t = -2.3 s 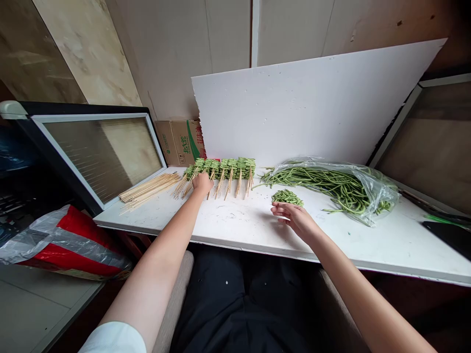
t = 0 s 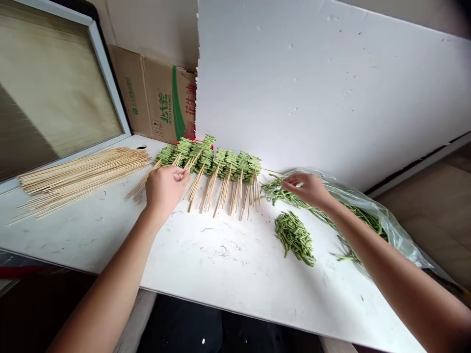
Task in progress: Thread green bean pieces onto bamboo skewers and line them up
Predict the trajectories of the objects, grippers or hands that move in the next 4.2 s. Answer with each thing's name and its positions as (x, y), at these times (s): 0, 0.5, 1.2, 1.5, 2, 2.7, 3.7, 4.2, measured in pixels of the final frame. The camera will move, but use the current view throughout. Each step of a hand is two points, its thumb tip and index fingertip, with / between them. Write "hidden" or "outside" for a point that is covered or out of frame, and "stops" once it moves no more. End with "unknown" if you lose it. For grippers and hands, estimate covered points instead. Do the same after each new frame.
left hand: (187, 172)/(186, 175) (188, 176)/(185, 177) (189, 175)/(187, 178) (196, 177)/(194, 182) (197, 178)/(195, 184) (198, 180)/(194, 184) (197, 180)/(194, 185) (201, 181)/(194, 184)
right hand: (280, 183)/(282, 186) (291, 213)/(292, 214) (296, 211)/(292, 208) (302, 217)/(296, 214) (306, 226)/(299, 222) (308, 229)/(303, 225) (309, 235)/(304, 232) (306, 240)/(298, 237)

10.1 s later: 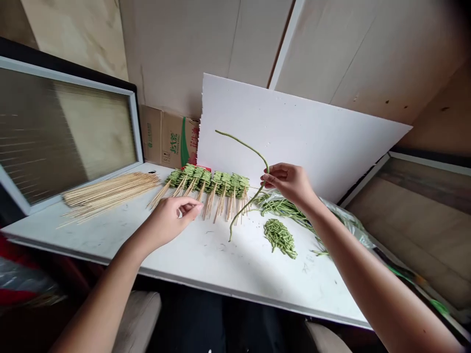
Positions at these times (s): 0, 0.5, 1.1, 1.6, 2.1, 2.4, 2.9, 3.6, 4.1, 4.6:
long green bean: (267, 175) (221, 238) (217, 229) (219, 234) (223, 242) (225, 245) (222, 251) (224, 257) (223, 255) (225, 264)
left hand: (201, 208)/(201, 211) (237, 231)/(231, 216) (221, 228)/(221, 233) (219, 231)/(217, 232) (220, 236)/(219, 241) (228, 244)/(227, 246) (234, 250)/(235, 249) (236, 254)/(238, 255) (236, 251)/(236, 247) (241, 257)/(238, 255)
right hand: (261, 174)/(265, 174) (212, 247)/(214, 236) (268, 248)/(267, 232) (274, 260)/(270, 249) (280, 268)/(276, 261) (273, 266)/(269, 258) (269, 266)/(266, 256) (269, 272)/(261, 258) (271, 269)/(270, 254) (268, 294)/(265, 276)

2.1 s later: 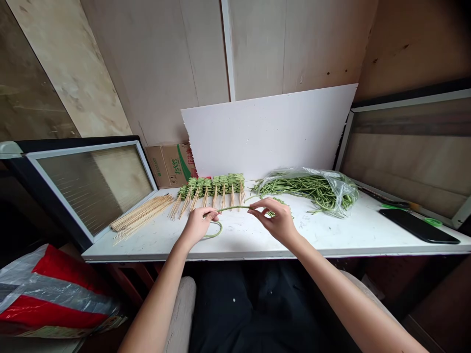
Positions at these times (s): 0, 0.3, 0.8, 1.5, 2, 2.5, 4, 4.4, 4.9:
long green bean: (216, 211) (218, 213) (218, 217) (219, 220) (219, 219) (220, 222) (224, 230) (225, 231) (219, 224)
left hand: (217, 211)/(219, 217) (223, 214)/(225, 218) (228, 216)/(230, 217) (230, 219)/(232, 220) (230, 217)/(230, 216) (234, 220)/(232, 220) (244, 225)/(245, 228) (244, 226)/(244, 226) (236, 219)/(235, 217)
right hand: (251, 211)/(250, 209) (248, 212)/(247, 210) (246, 213)/(248, 212) (244, 214)/(243, 213) (246, 214)/(250, 209) (241, 222)/(243, 218) (246, 218)/(245, 224) (249, 212)/(248, 218) (273, 203)/(275, 203)

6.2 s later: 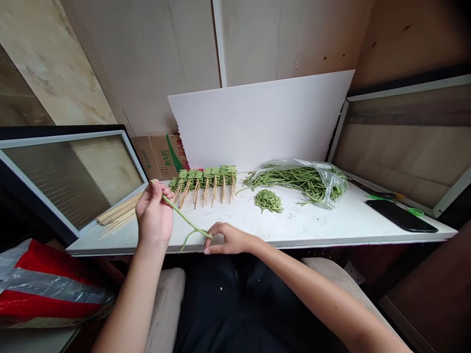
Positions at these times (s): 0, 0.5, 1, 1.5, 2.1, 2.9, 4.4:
long green bean: (193, 226) (188, 219) (209, 229) (206, 216) (206, 216) (205, 223) (203, 227)
left hand: (162, 182)/(161, 185) (131, 190)/(128, 198) (237, 225)/(235, 220) (220, 209)/(218, 214) (223, 211)/(221, 212) (229, 217)/(227, 228) (230, 214)/(226, 201)
right hand: (204, 256)/(207, 250) (234, 214)/(235, 215) (231, 224)/(220, 206) (234, 212)/(232, 207) (231, 209)/(232, 208) (231, 214)/(228, 219) (228, 219)/(226, 220)

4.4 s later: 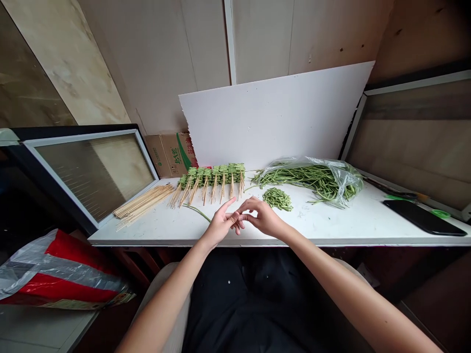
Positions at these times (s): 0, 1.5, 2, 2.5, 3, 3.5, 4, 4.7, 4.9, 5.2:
short green bean piece: hidden hidden hidden hidden (250, 205) (256, 215) stops
left hand: (240, 210)/(235, 197) (234, 209)/(238, 209) (240, 214)/(239, 204) (242, 216)/(242, 215) (238, 214)/(238, 218) (238, 214)/(241, 212) (242, 217)/(239, 207) (242, 219)/(244, 223) (239, 215)/(240, 220) (241, 217)/(242, 217)
right hand: (238, 214)/(236, 216) (251, 212)/(249, 208) (242, 213)/(238, 210) (242, 213)/(240, 214) (247, 206)/(248, 207) (251, 211)/(254, 215) (239, 218)/(238, 215) (241, 215)/(242, 220) (250, 205)/(249, 207) (251, 206)/(254, 208)

